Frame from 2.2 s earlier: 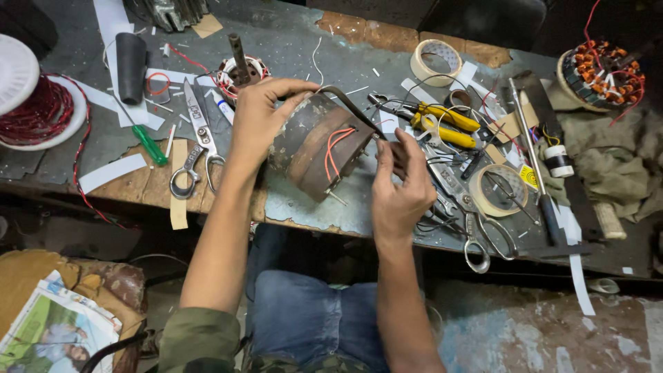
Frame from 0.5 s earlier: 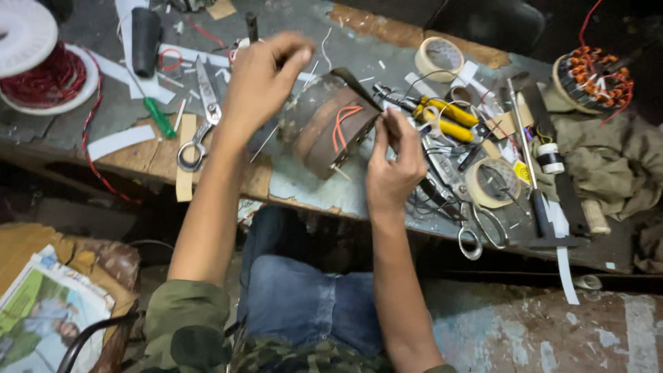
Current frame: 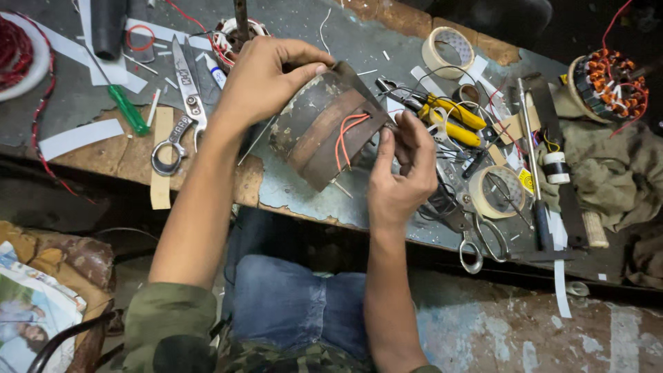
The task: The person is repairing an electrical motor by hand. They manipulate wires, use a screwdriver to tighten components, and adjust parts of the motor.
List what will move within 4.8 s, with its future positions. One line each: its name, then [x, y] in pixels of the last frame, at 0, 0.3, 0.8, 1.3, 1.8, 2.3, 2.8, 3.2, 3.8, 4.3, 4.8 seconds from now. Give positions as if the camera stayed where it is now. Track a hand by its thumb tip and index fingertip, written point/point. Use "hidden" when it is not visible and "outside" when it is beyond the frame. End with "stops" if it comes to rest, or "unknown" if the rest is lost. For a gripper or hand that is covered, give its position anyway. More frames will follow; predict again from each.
electric motor with orange wires: [326, 130] [326, 128] [326, 125] [330, 121] [330, 121] [332, 122] [325, 112] [323, 120] stops
bent dark metal bracket: [368, 95] [368, 94] [366, 93] [367, 93] [367, 95] [362, 87] [354, 76] [361, 93] [354, 98] stops
left hand: [321, 70]/[327, 58] [324, 68]/[327, 57] [320, 67]/[322, 58] [318, 68]/[323, 57] [316, 67]/[321, 57] [324, 66]/[327, 55] [318, 62]/[323, 51] [311, 67]/[318, 62] [298, 62]/[301, 55] [302, 68]/[306, 60] [302, 67]/[305, 62]
right hand: [386, 132]/[406, 116] [388, 132]/[406, 118] [383, 130]/[400, 120] [383, 129]/[400, 117] [384, 127]/[395, 114] [384, 129]/[386, 113] [377, 121]/[375, 121] [380, 131]/[388, 120] [370, 129]/[387, 113] stops

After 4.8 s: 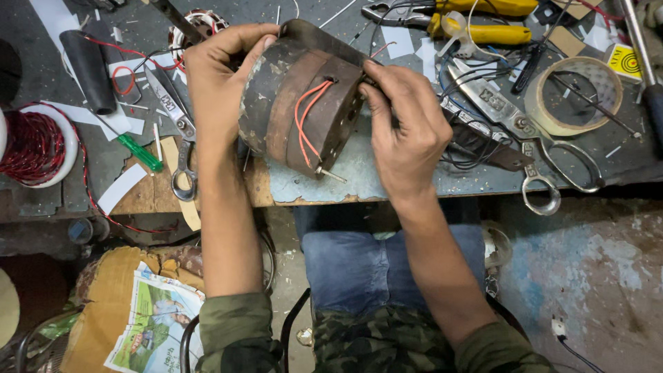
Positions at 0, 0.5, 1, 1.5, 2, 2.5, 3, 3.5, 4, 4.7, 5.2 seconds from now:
electric motor with orange wires: [300, 104] [301, 103] [300, 104] [299, 104] [309, 92] [311, 89] [309, 90] [306, 98] [307, 101] [308, 101] [312, 93]
bent dark metal bracket: [342, 50] [342, 51] [341, 51] [341, 52] [338, 37] [341, 35] [341, 38] [344, 47] [345, 46] [343, 44] [340, 36]
left hand: [272, 38]/[273, 29] [272, 38]/[273, 29] [272, 40]/[273, 31] [270, 43]/[270, 32] [276, 32]/[280, 17] [276, 30]/[279, 16] [276, 32]/[278, 18] [272, 40]/[277, 28] [275, 37]/[277, 24] [276, 39]/[279, 26] [277, 31]/[280, 17]
right hand: [367, 85]/[375, 62] [367, 84]/[373, 62] [364, 85]/[374, 63] [364, 84]/[373, 65] [372, 74]/[369, 54] [370, 72]/[371, 52] [370, 75]/[371, 56] [369, 82]/[381, 57] [368, 83]/[380, 55] [371, 82]/[374, 58] [371, 72]/[375, 47]

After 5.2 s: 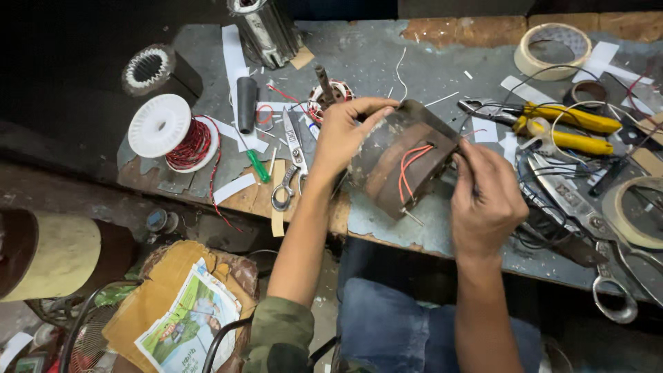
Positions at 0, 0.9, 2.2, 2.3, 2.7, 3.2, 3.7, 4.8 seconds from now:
right hand: [459, 155]/[468, 138] [456, 164]/[470, 144] [462, 163]/[472, 151] [461, 164]/[472, 151] [459, 164]/[473, 152] [453, 166]/[468, 146] [455, 167]/[466, 148] [476, 252]/[462, 236]

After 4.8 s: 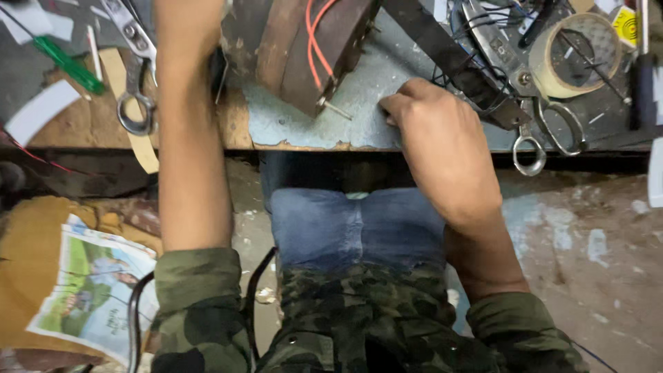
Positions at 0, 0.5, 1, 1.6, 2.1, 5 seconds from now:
electric motor with orange wires: hidden hidden [300, 19] [309, 37] stops
bent dark metal bracket: hidden hidden [418, 12] outside outside outside
long thin bolt: hidden hidden hidden hidden outside [311, 204]
right hand: [404, 122]/[388, 106] [393, 118]/[387, 91] [420, 44]/[441, 7] [430, 14]/outside outside outside

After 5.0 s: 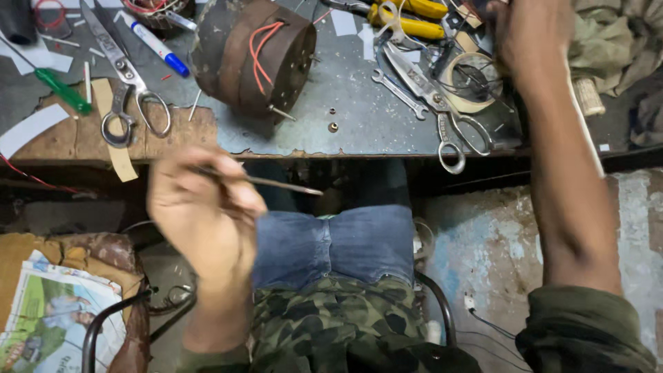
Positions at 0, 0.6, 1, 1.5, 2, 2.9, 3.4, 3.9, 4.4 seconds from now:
long thin bolt: [259, 181] [281, 192] [287, 186] [290, 177] [274, 169] [302, 145] [303, 146] [308, 143] [318, 138]
small metal nut: [333, 127] [333, 125] hidden hidden hidden [367, 151] [358, 154] [365, 148] [374, 136]
small metal washer: [331, 111] [331, 111] [331, 111] [329, 113] [335, 125] [345, 149] [339, 147] hidden hidden
left hand: [189, 175]/[205, 160] [247, 180]/[253, 171] [249, 176]/[256, 167] [246, 168]/[255, 157] [230, 160]/[237, 154] [248, 140]/[258, 130] [251, 141]/[260, 131] [256, 143]/[264, 131] [273, 143]/[277, 129]
right hand: [497, 0]/[511, 3] [333, 131]/[334, 116] [335, 121]/[338, 107] [334, 118]/[330, 105] [333, 133]/[331, 120] [373, 156]/[380, 144] [365, 161]/[372, 149] [368, 154]/[374, 142] [379, 138]/[379, 127]

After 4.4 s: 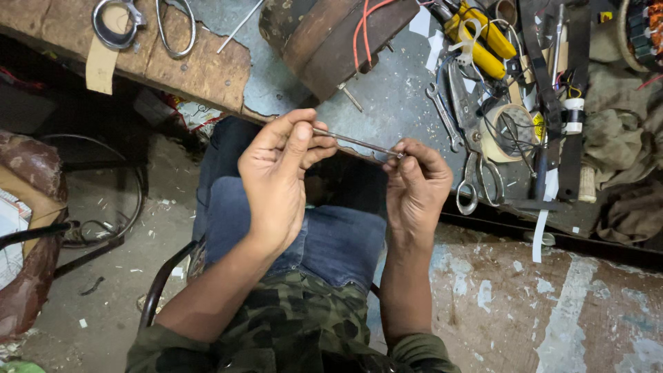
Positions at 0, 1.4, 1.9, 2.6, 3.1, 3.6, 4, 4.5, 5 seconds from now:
long thin bolt: [354, 141] [374, 140] [372, 138] [365, 151] [370, 162] [376, 162] [367, 158] [371, 163] [365, 158]
small metal nut: [401, 155] [412, 141] [411, 129] [402, 147] [405, 162] [406, 157] [413, 150] [403, 157] [421, 140]
small metal washer: hidden hidden [416, 124] [401, 130] stops
left hand: [303, 128]/[312, 113] [339, 145]/[345, 134] [335, 147]/[342, 134] [327, 160]/[333, 148] [330, 169]/[340, 153] [338, 172]/[347, 159] [337, 171]/[343, 157] [341, 174]/[347, 161] [335, 171]/[338, 160]
right hand: [407, 161]/[410, 148] [421, 145]/[422, 133] [418, 132]/[423, 120] [412, 155]/[417, 139] [405, 168]/[410, 158] [406, 164]/[411, 153] [414, 158]/[419, 146] [403, 164]/[408, 151] [419, 147]/[427, 137]

